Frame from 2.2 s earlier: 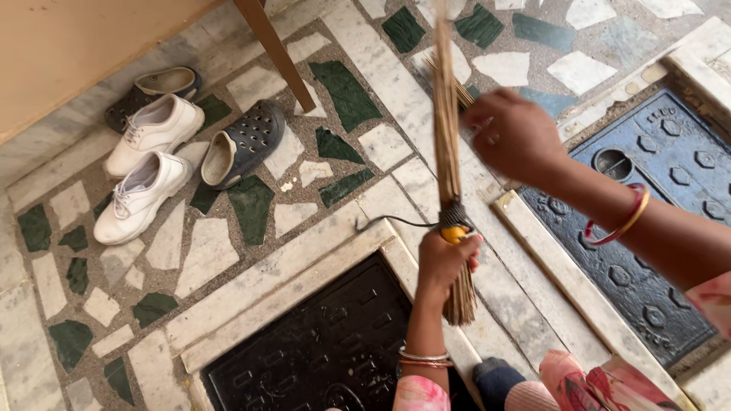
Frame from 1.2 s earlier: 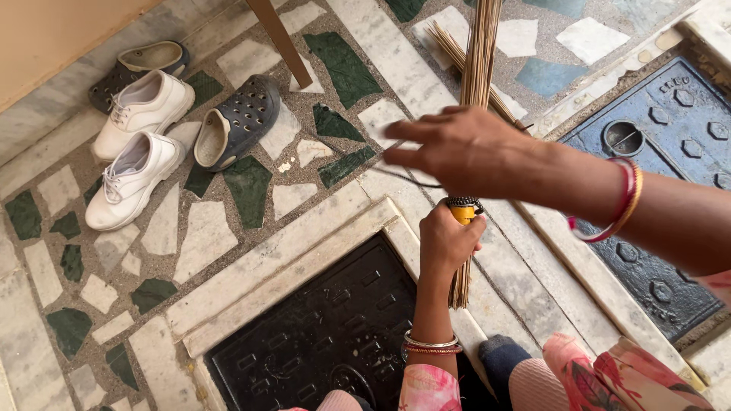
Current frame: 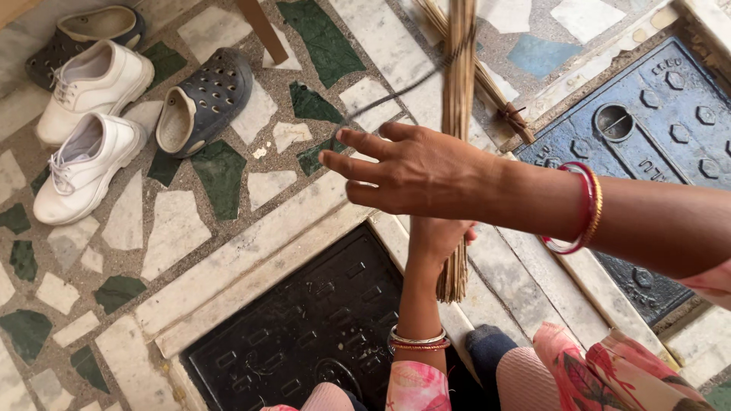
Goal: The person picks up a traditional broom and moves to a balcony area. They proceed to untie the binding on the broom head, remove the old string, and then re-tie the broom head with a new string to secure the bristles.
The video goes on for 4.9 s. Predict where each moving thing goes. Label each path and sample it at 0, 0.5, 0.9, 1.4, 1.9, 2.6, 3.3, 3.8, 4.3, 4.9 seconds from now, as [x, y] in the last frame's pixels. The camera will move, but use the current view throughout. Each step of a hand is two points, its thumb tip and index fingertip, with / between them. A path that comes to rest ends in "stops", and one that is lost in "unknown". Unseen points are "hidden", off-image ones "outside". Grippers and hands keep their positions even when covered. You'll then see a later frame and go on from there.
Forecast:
stick broom with yellow band: [457, 123] [449, 138] [436, 141] [467, 141] [484, 135] [490, 148] [450, 112] [445, 111] [469, 115] [469, 108]
black braided cord: [420, 80] [439, 182] [441, 179] [456, 187] [485, 110] [477, 160] [449, 163] [463, 150] [466, 143] [451, 157]
left hand: [482, 204]/[476, 196] [480, 202]/[474, 203] [473, 202]/[468, 203] [490, 203]/[484, 203] [505, 210]/[498, 214] [508, 221]/[503, 221] [488, 187]/[485, 190] [479, 181]/[473, 186] [492, 187]/[489, 185] [494, 181]/[490, 185]
right hand: [396, 176]/[350, 177] [485, 130]/[471, 118] [471, 171]/[463, 166] [390, 131]/[382, 132] [514, 78]/[496, 59] [508, 67]/outside [489, 109]/[467, 98] [524, 119]/[526, 108] outside [491, 52]/[484, 35]

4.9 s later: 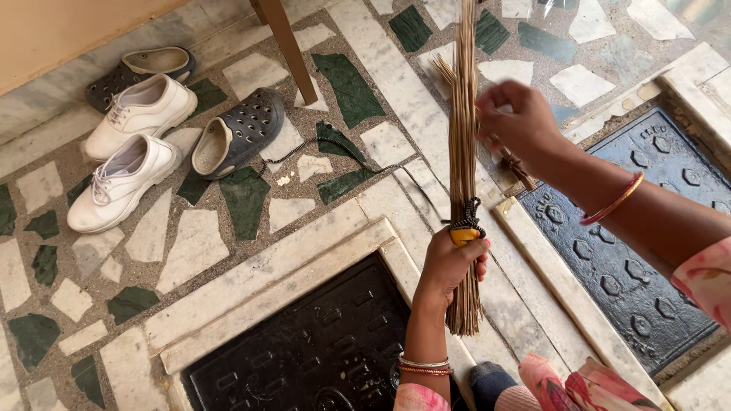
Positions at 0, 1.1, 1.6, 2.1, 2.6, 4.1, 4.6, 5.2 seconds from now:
stick broom with yellow band: [463, 174] [459, 188] [461, 186] [466, 193] [447, 179] [435, 174] [454, 168] [405, 175]
black braided cord: [448, 217] [456, 210] [433, 211] [395, 213] [417, 223] [500, 150] [608, 127] [541, 186]
left hand: [488, 241]/[484, 244] [482, 242]/[477, 244] [479, 251]/[475, 259] [487, 261]/[482, 261] [485, 243]/[478, 230] [475, 235]/[470, 239] [493, 234]/[489, 236] [451, 212]/[449, 216]
right hand: [481, 127]/[475, 112] [400, 153]/[381, 120] unknown

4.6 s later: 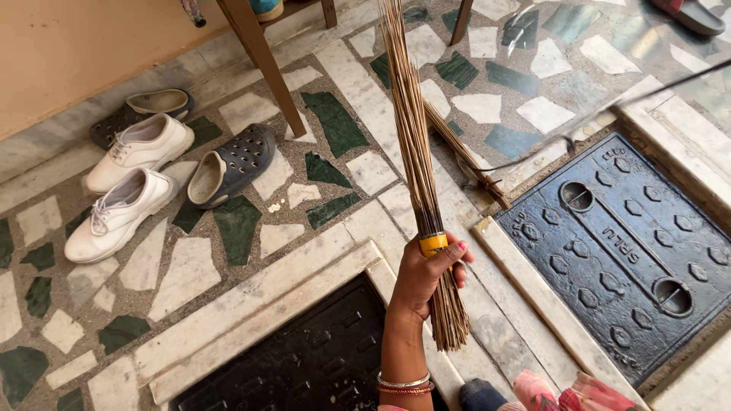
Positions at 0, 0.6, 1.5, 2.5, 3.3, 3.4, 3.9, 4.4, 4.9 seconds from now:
stick broom with yellow band: [421, 183] [381, 190] [350, 182] [366, 195] [358, 210] [358, 206] [355, 201] [370, 197] [413, 187]
black braided cord: [565, 137] [520, 191] [491, 195] [495, 180] [482, 181] [479, 178] [482, 179] stops
left hand: [462, 246]/[459, 247] [427, 223]/[427, 228] [411, 214]/[394, 215] [417, 230]/[401, 227] [414, 237]/[399, 239] [416, 234]/[406, 238] [415, 230]/[406, 236] [380, 238]/[414, 228] [411, 229]/[397, 220]
right hand: [580, 107]/[572, 96] [437, 235]/[430, 226] [552, 189]/[552, 192] [435, 233]/[422, 207] [425, 179]/[430, 174] [423, 178]/[430, 170] [428, 176]/[436, 173] [430, 172]/[429, 172] [430, 234]/[430, 236]

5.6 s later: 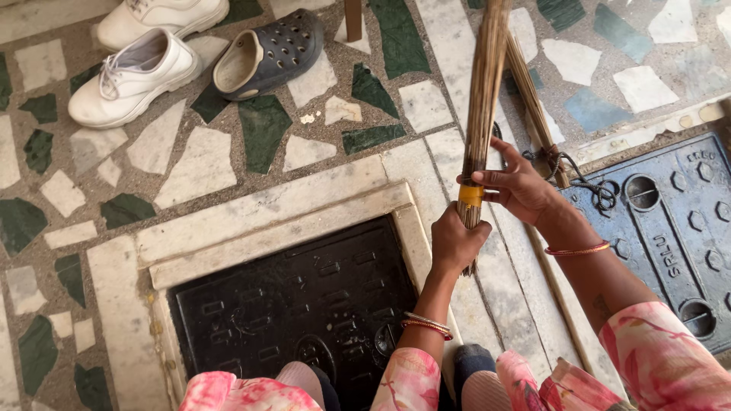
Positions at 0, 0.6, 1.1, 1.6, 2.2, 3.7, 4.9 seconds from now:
stick broom with yellow band: [479, 135] [479, 127] [462, 125] [459, 129] [471, 127] [466, 125] [471, 131]
left hand: [485, 226]/[471, 218] [495, 219]/[483, 208] [490, 216]/[488, 207] [474, 218]/[478, 194] [482, 234]/[476, 189] [483, 209]/[478, 191] [490, 228]/[481, 197]
right hand: [479, 175]/[486, 139] [492, 177]/[480, 175] [489, 189]/[479, 188] [484, 196]/[483, 187] [483, 207]/[490, 201] [484, 219]/[492, 209] [494, 215]/[498, 210]

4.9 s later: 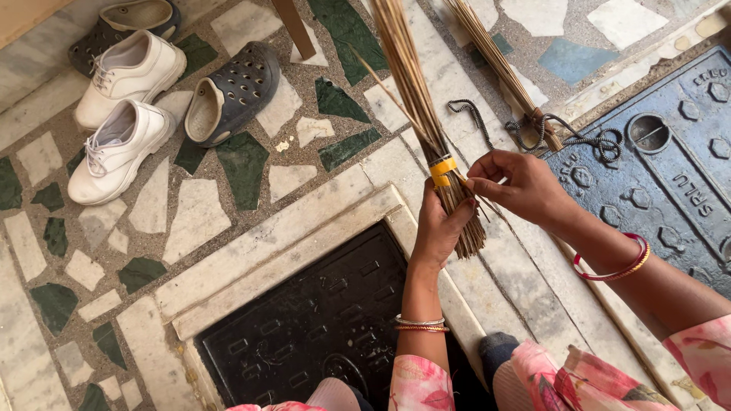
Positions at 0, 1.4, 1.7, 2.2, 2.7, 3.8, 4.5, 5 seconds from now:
stick broom with yellow band: [421, 114] [436, 116] [434, 114] [441, 115] [439, 112] [463, 93] [485, 81] [498, 77]
left hand: [471, 200]/[456, 172] [471, 205]/[463, 172] [445, 179]/[465, 173] [434, 175]/[461, 167] [437, 177]/[462, 170] [465, 160]/[473, 153] [508, 188]/[484, 181] [501, 189]/[496, 180]
right hand: [471, 186]/[474, 179] [483, 171]/[481, 177] [471, 180]/[469, 169] [469, 183]/[473, 173] [473, 191]/[475, 179] [436, 133]/[448, 137] [465, 87]/[462, 99] [480, 89]/[465, 120]

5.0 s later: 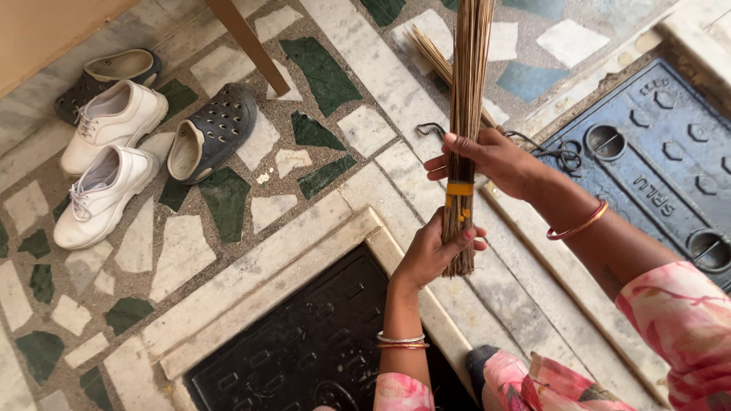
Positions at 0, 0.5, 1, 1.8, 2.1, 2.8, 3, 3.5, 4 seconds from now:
stick broom with yellow band: [466, 126] [449, 130] [424, 152] [421, 158] [404, 161] [417, 142] [424, 159] [402, 144] [402, 153]
left hand: [470, 227]/[468, 218] [465, 208]/[457, 202] [436, 229]/[447, 222] [397, 210]/[453, 222] [384, 217]/[436, 212] [418, 192]/[428, 192] [433, 199]/[453, 191] [436, 206]/[426, 188] [458, 214]/[424, 181]
right hand: [450, 136]/[438, 162] [443, 163]/[445, 158] [425, 189]/[425, 179] [447, 221]/[446, 211] [449, 222]/[447, 211] [466, 242]/[456, 225] [480, 236]/[457, 230] [469, 233]/[469, 221] [470, 226]/[469, 215]

